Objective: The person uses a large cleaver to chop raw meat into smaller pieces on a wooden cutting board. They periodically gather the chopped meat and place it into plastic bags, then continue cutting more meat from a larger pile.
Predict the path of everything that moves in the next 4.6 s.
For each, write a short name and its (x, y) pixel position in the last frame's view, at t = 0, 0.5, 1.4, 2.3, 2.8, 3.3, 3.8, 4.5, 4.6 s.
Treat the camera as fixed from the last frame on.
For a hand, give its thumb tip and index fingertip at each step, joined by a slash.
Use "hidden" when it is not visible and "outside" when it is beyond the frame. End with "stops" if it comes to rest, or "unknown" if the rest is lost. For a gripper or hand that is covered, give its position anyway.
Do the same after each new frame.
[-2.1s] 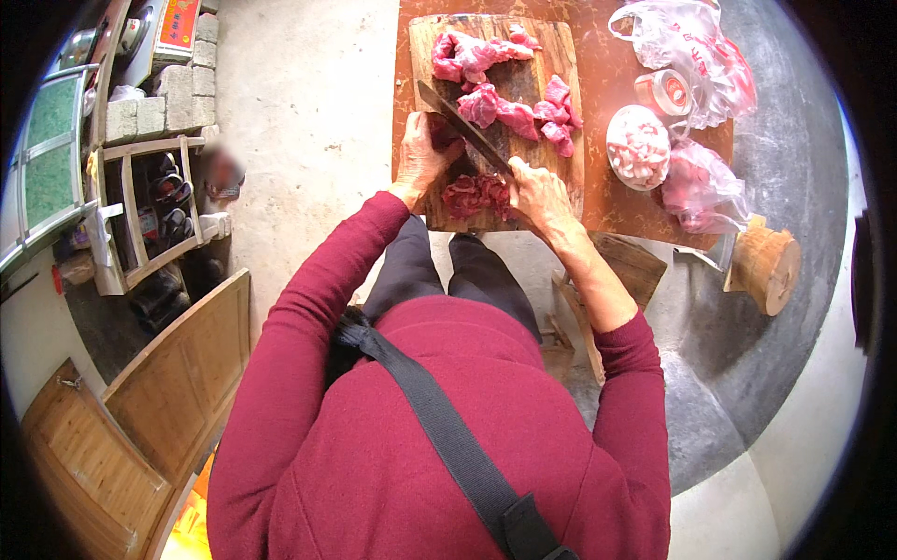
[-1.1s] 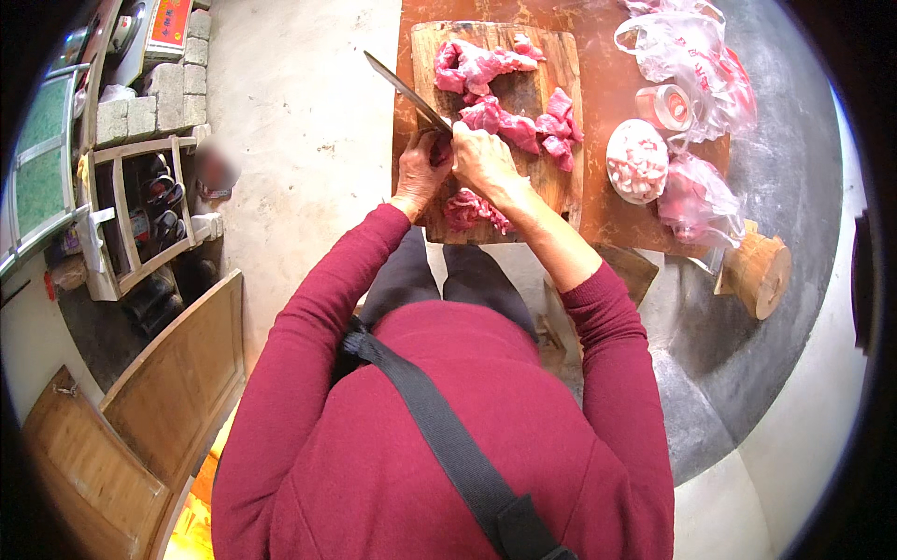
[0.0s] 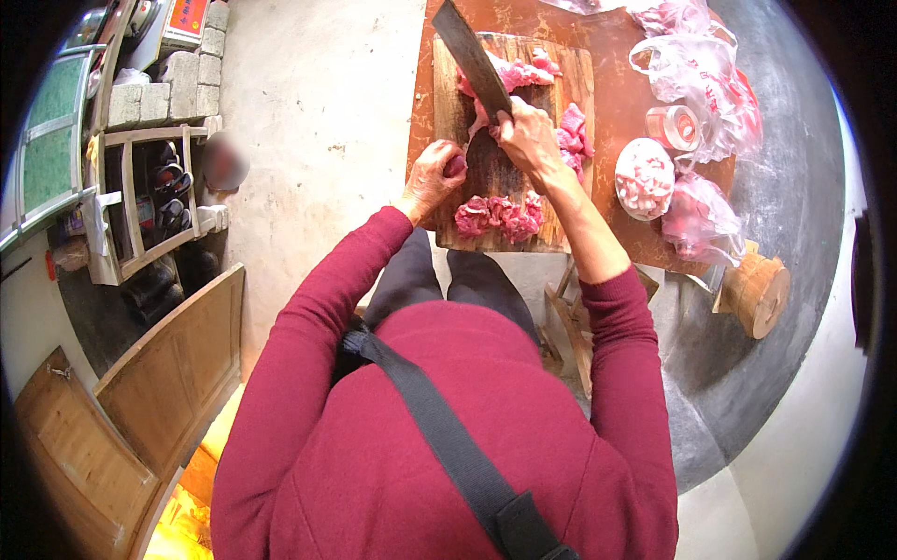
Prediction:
large steel cleaver: (474, 63) (472, 150) (464, 114) (607, 197) (601, 190) (612, 208) stops
rounded chunk of raw meat: (454, 164) (456, 169) (427, 167) (498, 121) (498, 121) (498, 121) (504, 137) (474, 132) (478, 143)
small scrap of pale fat: hidden (474, 125) hidden (475, 124) (470, 122) (459, 119) (446, 116) stops
left hand: (461, 170)/(459, 156) (459, 173)/(459, 156) (436, 165)/(440, 149) (476, 139)/(473, 130) (466, 131)/(473, 111) (463, 117)/(480, 99) (510, 151)/(521, 148) (483, 141)/(486, 126) (485, 160)/(491, 141)
right hand: (501, 118)/(504, 116) (511, 199)/(516, 193) (494, 163)/(496, 162) (585, 249)/(581, 258) (579, 243)/(577, 255) (585, 259)/(581, 271) stops

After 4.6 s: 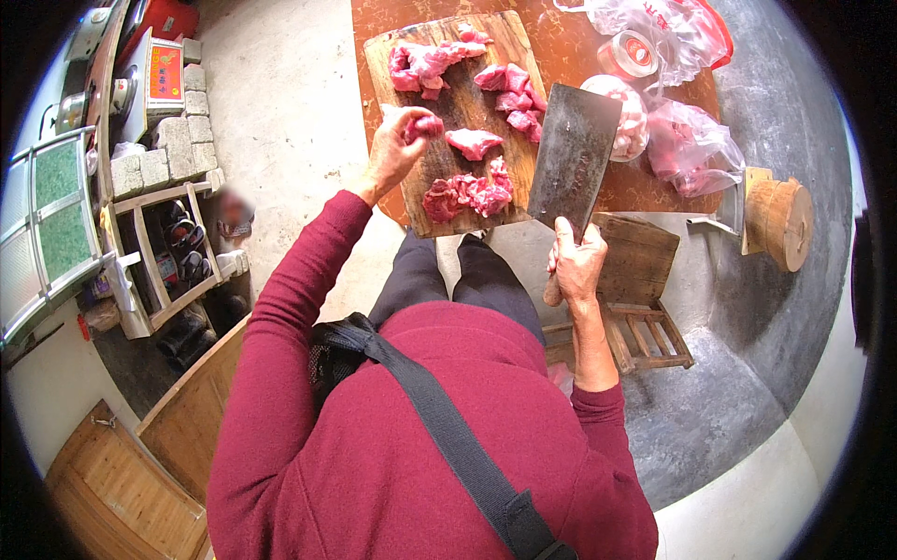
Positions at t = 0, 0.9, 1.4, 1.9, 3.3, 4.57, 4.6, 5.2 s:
large steel cleaver: (573, 158) (580, 165) (578, 161) (567, 154) (554, 172) (520, 138) (514, 132) (442, 119)
rounded chunk of raw meat: (425, 127) (437, 172) (440, 171) (431, 143) (455, 164) stops
tapered piece of raw meat: (474, 143) (502, 103) (498, 97) (498, 97) hidden hidden hidden hidden
large fatty strip of raw meat: (426, 63) (426, 63) (426, 63) (426, 63) (426, 63) (436, 68) (436, 68) (446, 72)
left hand: (438, 143)/(440, 123) (495, 100)/(516, 93) (439, 177)/(451, 159) (435, 157)/(441, 130) (421, 41)/(413, 40) (423, 101)/(434, 103) (425, 105)/(435, 107) (447, 141)/(450, 135)
right hand: (561, 222)/(560, 233) (564, 227)/(565, 241) (561, 223)/(563, 237) (555, 220)/(555, 232) (524, 231)/(523, 244) (511, 206)/(513, 214) (511, 200)/(515, 206) (499, 154)/(502, 151)

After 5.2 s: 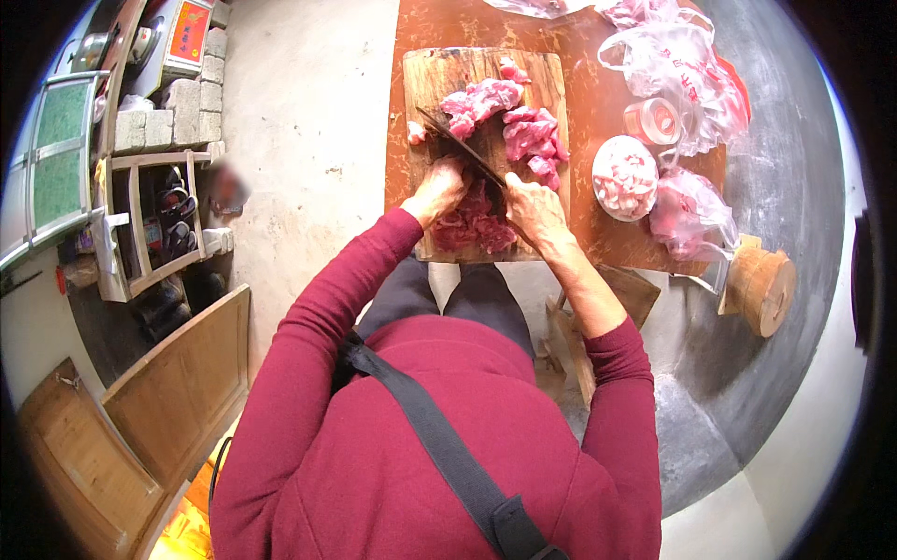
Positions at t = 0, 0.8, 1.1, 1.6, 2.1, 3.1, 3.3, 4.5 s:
large steel cleaver: (465, 148) (522, 153) (488, 163) (452, 137) (548, 126) (561, 146) (564, 146) (496, 159)
left hand: (464, 168)/(467, 163) (470, 136)/(469, 140) (467, 153)/(457, 150) (475, 167)/(466, 161) (481, 132)/(483, 118) (459, 110)/(469, 108) (463, 114)/(469, 112) (453, 153)/(447, 137)
right hand: (513, 193)/(516, 191) (546, 216)/(549, 214) (530, 212)/(538, 209) (496, 178)/(502, 176) (565, 185)/(566, 183) (567, 209)/(566, 216) (568, 210)/(565, 214) (536, 213)/(541, 210)

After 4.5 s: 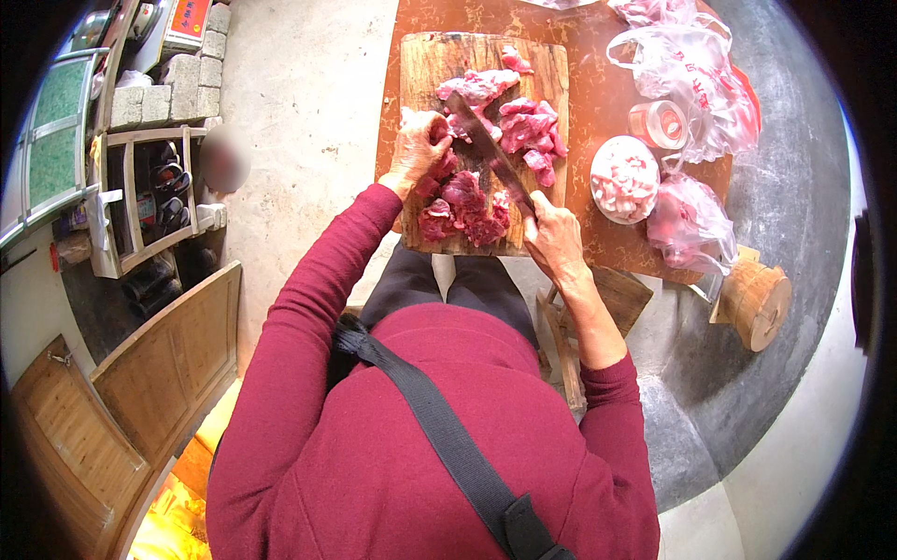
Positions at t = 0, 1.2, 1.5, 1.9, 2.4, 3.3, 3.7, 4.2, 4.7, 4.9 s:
large steel cleaver: (491, 151) (477, 144) (491, 157) (549, 151) (568, 160) (485, 151) (483, 152) (481, 147) (457, 132) (479, 144)
left hand: (448, 141)/(442, 124) (439, 132)/(438, 121) (446, 153)/(451, 143) (475, 167)/(475, 158) (487, 129)/(485, 120) (447, 139)/(445, 130) (452, 144)/(446, 138) (456, 148)/(451, 145) (443, 146)/(445, 140) (433, 129)/(433, 122)
right hand: (528, 210)/(534, 207) (519, 196)/(524, 192) (533, 207)/(538, 204) (565, 215)/(566, 218) (572, 225)/(573, 220) (525, 211)/(528, 206) (519, 207)/(525, 205) (521, 201)/(527, 199) (500, 181)/(507, 180) (520, 191)/(526, 188)

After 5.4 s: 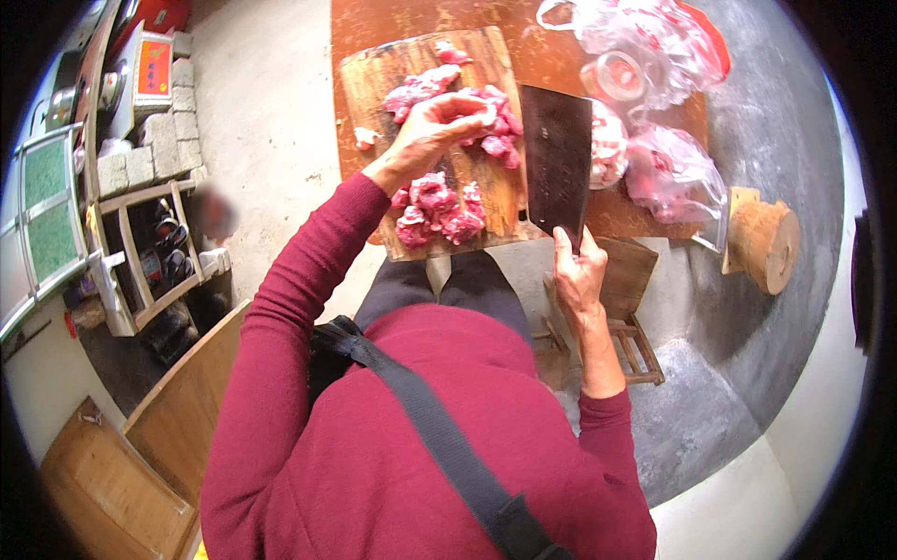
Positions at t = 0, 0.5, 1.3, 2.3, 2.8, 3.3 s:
large steel cleaver: (558, 161) (646, 224) (557, 149) (517, 145) (474, 119) (482, 98)
flat slab of lean meat: (426, 122) (426, 122) (434, 130) (384, 115) (375, 69) (386, 67)
left hand: (483, 120)/(490, 111) (583, 137)/(587, 129) (433, 130)/(429, 120) (386, 116)/(385, 106) (374, 94)/(374, 80) (397, 78)/(380, 73)
right hand: (558, 233)/(560, 231) (607, 280)/(600, 286) (548, 226)/(547, 225) (519, 220)/(519, 209) (488, 189)/(490, 181) (485, 171)/(485, 170)

